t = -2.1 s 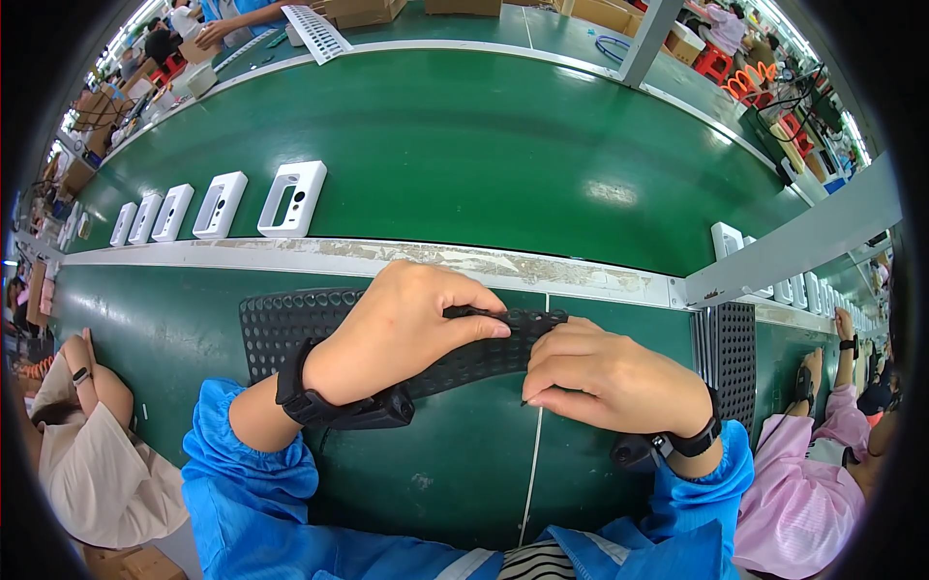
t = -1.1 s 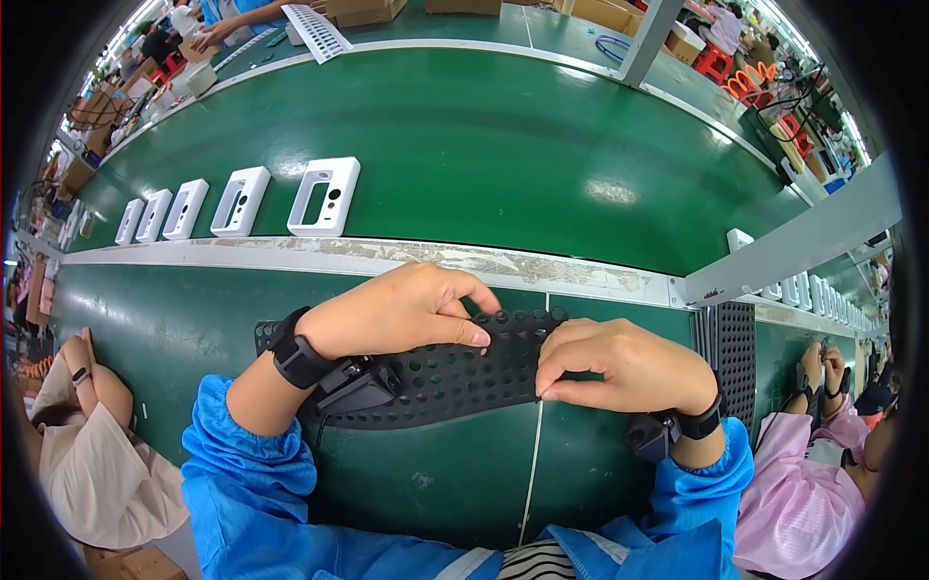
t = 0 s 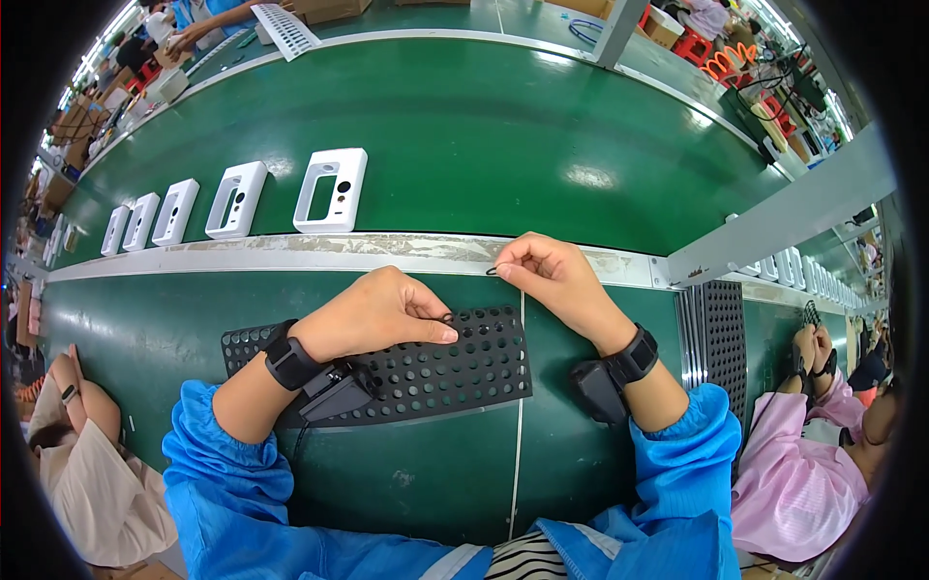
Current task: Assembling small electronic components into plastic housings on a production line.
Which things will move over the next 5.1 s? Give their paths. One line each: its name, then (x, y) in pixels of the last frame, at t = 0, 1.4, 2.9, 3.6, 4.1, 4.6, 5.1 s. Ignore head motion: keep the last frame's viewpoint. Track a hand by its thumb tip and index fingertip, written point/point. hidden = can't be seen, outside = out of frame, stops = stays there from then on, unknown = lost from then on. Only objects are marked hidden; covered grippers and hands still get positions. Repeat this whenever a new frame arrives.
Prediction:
small black ring: (492, 271) hidden (471, 243) (498, 270) (495, 271) (436, 194) (449, 197)

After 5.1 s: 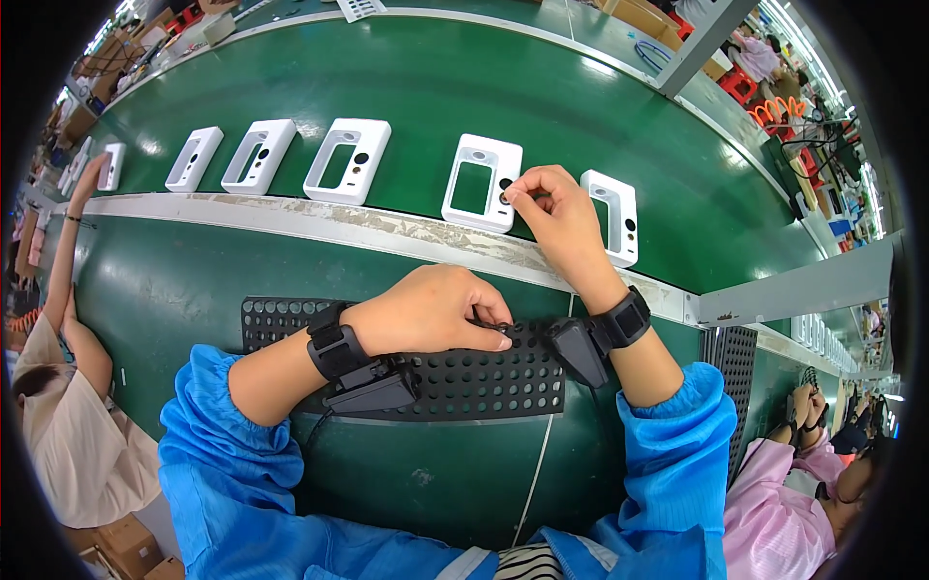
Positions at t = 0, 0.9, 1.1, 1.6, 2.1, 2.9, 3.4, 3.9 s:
black perforated sheet: (415, 367) (415, 365) (413, 365) (415, 365) (417, 364) (363, 392) (347, 390) (344, 383)
white plastic housing: (482, 183) (482, 183) (482, 183) (482, 183) (570, 204) (498, 316) (490, 321) (566, 245)
small black ring: (505, 197) (545, 208) (551, 208) (551, 208) (551, 208) (551, 208) (530, 345) hidden
left hand: (505, 348)/(496, 330) (504, 348)/(493, 331) (501, 346)/(492, 329) (505, 348)/(494, 332) (505, 346)/(494, 331) (464, 463)/(477, 445) (457, 455)/(468, 437) (460, 454)/(467, 434)
right hand: (510, 194)/(515, 195) (547, 200)/(551, 201) (564, 191)/(564, 190) (591, 215)/(584, 202) (566, 230)/(573, 211) (552, 359)/(547, 324) (542, 369)/(531, 333) (596, 315)/(598, 289)

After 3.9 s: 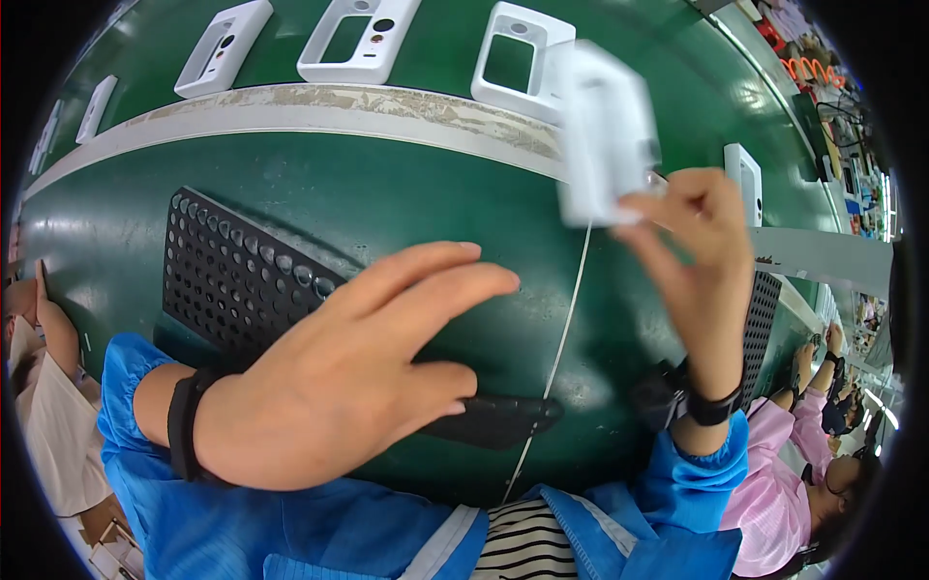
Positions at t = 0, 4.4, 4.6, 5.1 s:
black perforated sheet: (287, 322) (396, 296) stops
white plastic housing: (607, 133) (810, 219) stops
small black ring: hidden hidden (510, 221) (539, 234)
left hand: (447, 414)/(457, 390) (494, 268)/(489, 239) stops
right hand: (633, 233)/(640, 200) (633, 132)/(621, 117) (533, 218)/(520, 208) (557, 232)/(543, 225)

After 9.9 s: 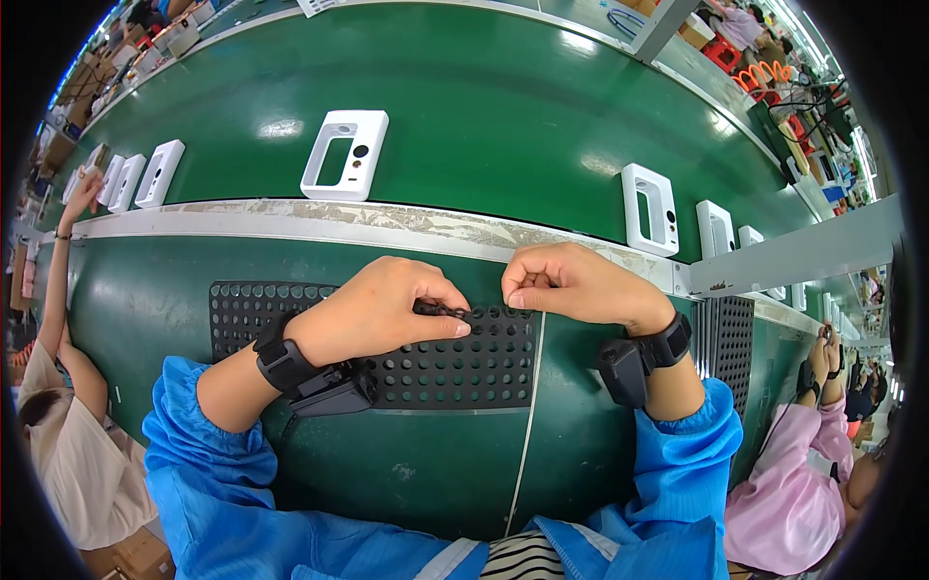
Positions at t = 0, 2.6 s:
small black ring: (507, 306) (486, 178)
right hand: (513, 305)/(512, 302) (520, 160)/(514, 155)

